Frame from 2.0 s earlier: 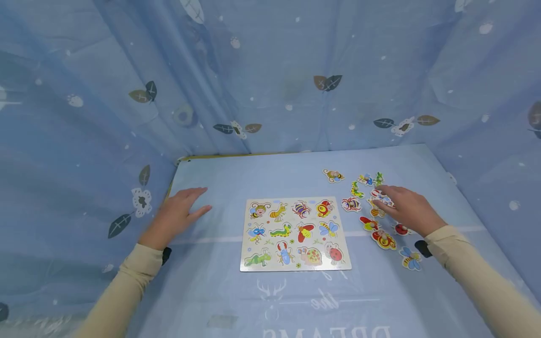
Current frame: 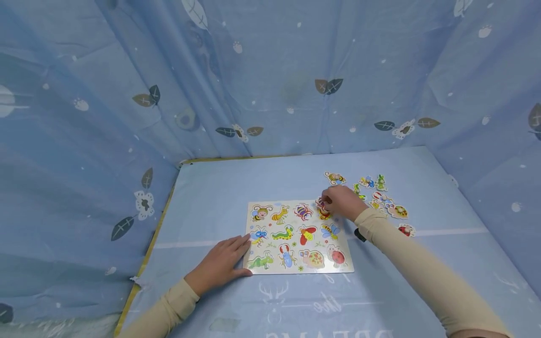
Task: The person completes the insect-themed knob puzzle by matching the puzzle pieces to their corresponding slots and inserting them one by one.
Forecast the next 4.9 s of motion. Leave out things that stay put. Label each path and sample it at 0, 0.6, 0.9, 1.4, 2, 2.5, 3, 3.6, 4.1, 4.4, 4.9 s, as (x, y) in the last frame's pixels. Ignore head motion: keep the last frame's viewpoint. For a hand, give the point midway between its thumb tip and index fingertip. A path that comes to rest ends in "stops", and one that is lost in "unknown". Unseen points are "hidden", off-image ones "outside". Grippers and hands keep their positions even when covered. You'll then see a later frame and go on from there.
striped spider puzzle piece: (323, 204) (303, 212) stops
yellow bee puzzle piece: (336, 178) (336, 178) (336, 178) (336, 178) (336, 178) (336, 178) (331, 179) (332, 180) (319, 189) (296, 196) (259, 215)
right hand: (322, 205) (301, 211) (301, 212) (299, 213) (299, 213) (308, 202) (330, 178) (333, 182) (317, 187) (293, 196) (259, 213)

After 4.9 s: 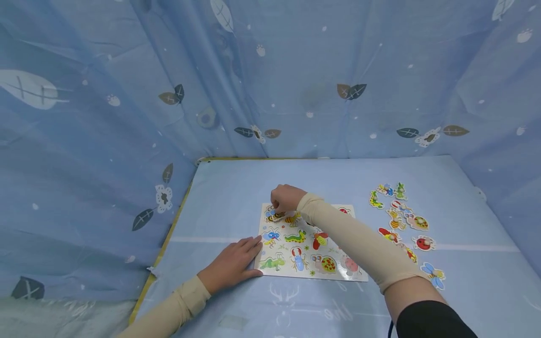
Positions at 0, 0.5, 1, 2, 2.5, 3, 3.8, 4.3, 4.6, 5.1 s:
green caterpillar puzzle piece: (375, 199) (375, 199) (375, 199) (375, 199) (375, 199) (375, 199) (373, 198) (333, 202) (305, 217) (294, 236)
right hand: (275, 213) (268, 214) (268, 215) (284, 208) (339, 197) (370, 195) (367, 195) (331, 203) (305, 218) (290, 236)

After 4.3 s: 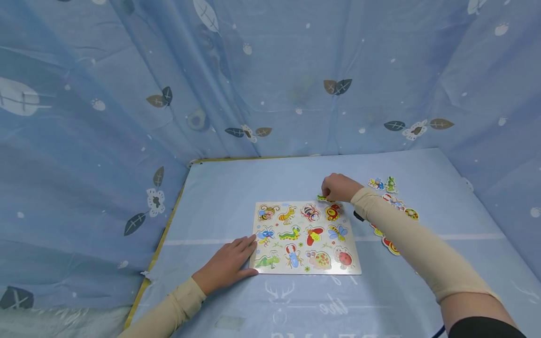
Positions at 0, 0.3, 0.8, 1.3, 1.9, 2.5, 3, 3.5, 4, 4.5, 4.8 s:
green caterpillar puzzle piece: (325, 199) (298, 215) (287, 235) stops
orange ant puzzle piece: (386, 215) (386, 215) (386, 215) (386, 215) (386, 215) (386, 215) (386, 215) (386, 215) (387, 215) (386, 214) (374, 211)
right hand: (323, 200) (298, 217) (284, 235) (287, 238) (286, 238) (287, 238) (313, 220) (363, 212) (383, 216) (383, 217) (372, 214)

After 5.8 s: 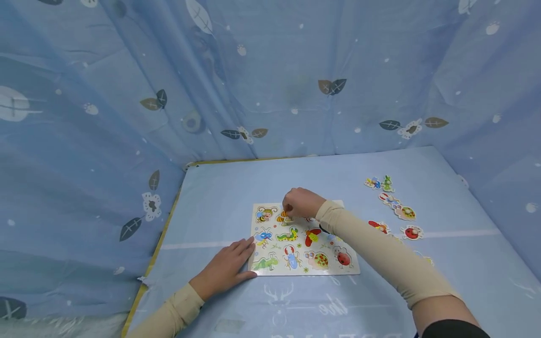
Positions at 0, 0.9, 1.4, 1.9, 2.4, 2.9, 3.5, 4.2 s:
blue fly puzzle piece: (373, 183) (373, 183) (373, 183) (373, 183) (372, 183) (372, 182) (368, 183) (296, 206)
right hand: (284, 214) (278, 219) (279, 218) (315, 198) (360, 183) (370, 184) (367, 183) (291, 205)

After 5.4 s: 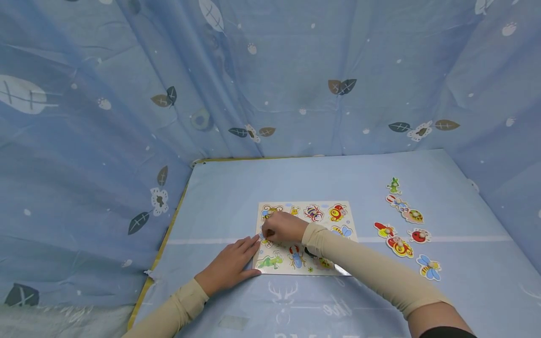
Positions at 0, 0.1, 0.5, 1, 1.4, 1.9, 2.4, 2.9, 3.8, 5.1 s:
green grasshopper puzzle piece: (394, 186) (394, 186) (394, 186) (394, 186) (394, 186) (394, 187) (394, 188) (389, 182) (298, 207) (268, 262)
right hand: (263, 239) (263, 240) (263, 240) (267, 230) (308, 199) (377, 178) (393, 183) (391, 183) (296, 210) (269, 260)

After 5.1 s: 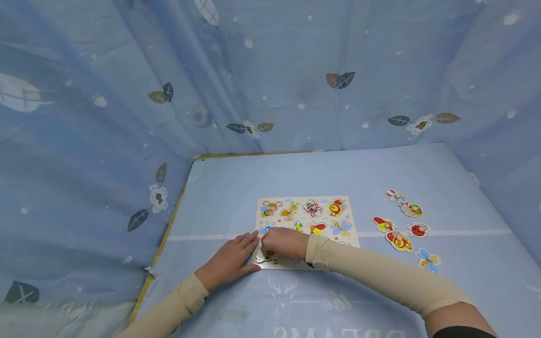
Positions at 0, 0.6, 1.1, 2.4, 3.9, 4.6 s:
red-winged firefly puzzle piece: (384, 224) (384, 224) (384, 224) (384, 224) (384, 223) (342, 225)
right hand: (268, 257) (267, 258) (265, 260) (305, 237) (382, 225) (342, 224)

